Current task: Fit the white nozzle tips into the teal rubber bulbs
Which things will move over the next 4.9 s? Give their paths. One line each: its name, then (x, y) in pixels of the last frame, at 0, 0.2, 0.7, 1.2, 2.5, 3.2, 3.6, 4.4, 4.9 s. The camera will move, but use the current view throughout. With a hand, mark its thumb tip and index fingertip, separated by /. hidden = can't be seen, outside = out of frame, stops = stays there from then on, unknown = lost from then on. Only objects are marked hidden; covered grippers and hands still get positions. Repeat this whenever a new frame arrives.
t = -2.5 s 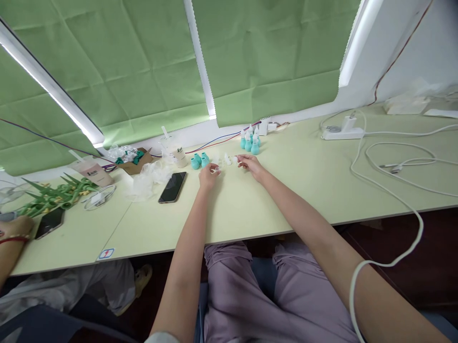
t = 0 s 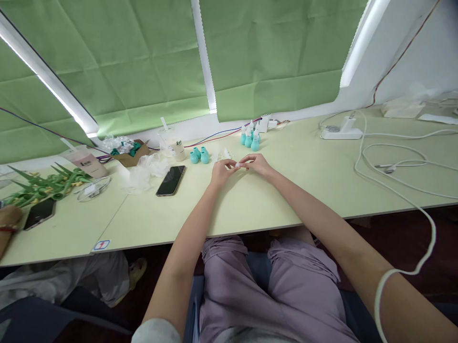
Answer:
white nozzle tip: (237, 165) (237, 166) (238, 164) (241, 163) (237, 156) (239, 159) (239, 161) (238, 157) (237, 158)
left hand: (240, 166)/(238, 166) (239, 166)/(238, 166) (237, 164)/(239, 163) (237, 161)/(241, 162) (236, 155)/(238, 154) (237, 157)/(239, 156) (236, 160)/(240, 159) (236, 156)/(238, 155) (236, 156)/(238, 155)
right hand: (237, 165)/(240, 164) (238, 166)/(240, 165) (239, 164)/(237, 162) (240, 164)/(239, 162) (240, 153)/(239, 154) (241, 158)/(239, 156) (241, 160)/(239, 159) (239, 156)/(241, 156) (239, 156)/(240, 155)

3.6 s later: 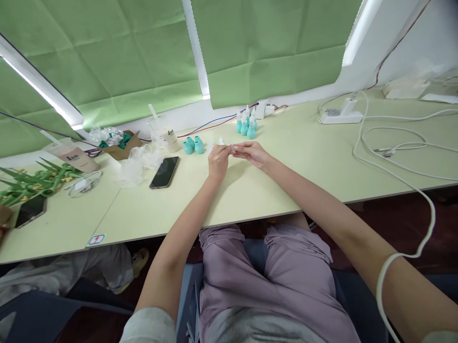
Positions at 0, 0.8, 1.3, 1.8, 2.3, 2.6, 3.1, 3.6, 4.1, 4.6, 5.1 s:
white nozzle tip: (233, 150) (232, 146) (232, 146) (234, 147) (233, 148) (226, 144) (200, 149) (200, 148) (205, 141) (237, 141) (243, 144)
left hand: (230, 148)/(234, 147) (230, 144)/(232, 143) (230, 144)/(232, 143) (232, 146)/(234, 144) (232, 147)/(235, 148) (231, 142)/(230, 135) (195, 139)/(198, 139) (196, 142)/(197, 142) (208, 141)/(206, 137) (213, 149)/(206, 141) (209, 158)/(206, 155)
right hand: (235, 148)/(233, 147) (233, 144)/(235, 144) (233, 144)/(234, 143) (236, 146)/(234, 146) (234, 148)/(236, 148) (239, 136)/(235, 136) (233, 154)/(230, 154) (220, 149)/(216, 147) (211, 140)/(208, 142) (236, 139)/(233, 142) (245, 148)/(242, 142)

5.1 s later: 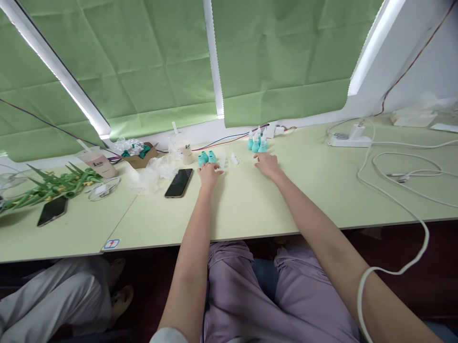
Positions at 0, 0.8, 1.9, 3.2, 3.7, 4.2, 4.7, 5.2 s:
white nozzle tip: (222, 163) (222, 165) (236, 168) (231, 167) (228, 164) (229, 165) (233, 165) (232, 165)
left hand: (222, 172)/(220, 169) (225, 166)/(222, 164) (237, 165)/(240, 165) (235, 163)/(237, 165) (228, 160)/(232, 164) (231, 160)/(233, 166) (237, 165)/(237, 165) (234, 165)/(233, 164)
right hand: (258, 164)/(255, 159) (231, 162)/(229, 166) (238, 165)/(237, 165) (251, 162)/(246, 158) (255, 153)/(249, 150) (239, 162)/(235, 160) (242, 160)/(245, 160) (243, 165)/(242, 165)

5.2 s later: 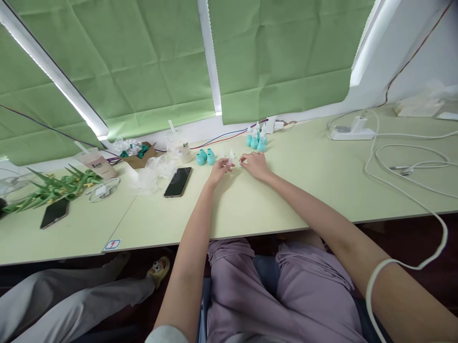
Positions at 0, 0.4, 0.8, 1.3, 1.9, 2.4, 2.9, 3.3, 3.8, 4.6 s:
white nozzle tip: (230, 163) (224, 160) (224, 161) (232, 164) (239, 165) (246, 166) (248, 165) (250, 160) (249, 156) (247, 160)
teal rubber bulb: (201, 159) (201, 159) (201, 159) (201, 159) (201, 159) (201, 159) (201, 159) (201, 159) (204, 154) (238, 164)
left hand: (232, 163)/(231, 162) (226, 160)/(223, 159) (227, 158)/(227, 159) (238, 163)/(238, 165) (244, 166)/(242, 170) (248, 168)/(247, 170) (247, 168)/(250, 160) (230, 162)/(230, 143) (212, 157)/(208, 153) (242, 165)/(242, 161)
right hand: (241, 162)/(241, 162) (235, 157)/(234, 157) (252, 159)/(251, 152) (241, 161)/(244, 158) (243, 164)/(244, 163) (247, 168)/(249, 167) (248, 164)/(245, 165) (252, 160)/(251, 158) (252, 155)/(250, 154) (247, 162)/(245, 158)

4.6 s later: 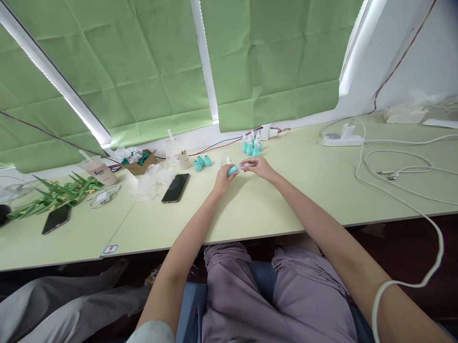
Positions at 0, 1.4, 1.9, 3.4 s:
white nozzle tip: (241, 167) (245, 176) (246, 179) (277, 145)
teal rubber bulb: (233, 171) (239, 178) (242, 180) (270, 145)
left hand: (237, 172)/(237, 167) (241, 181)/(235, 160) (244, 182)/(242, 164) (202, 165)/(202, 165)
right hand: (241, 168)/(239, 165) (246, 177)/(242, 177) (246, 179)/(243, 179) (267, 149)/(270, 145)

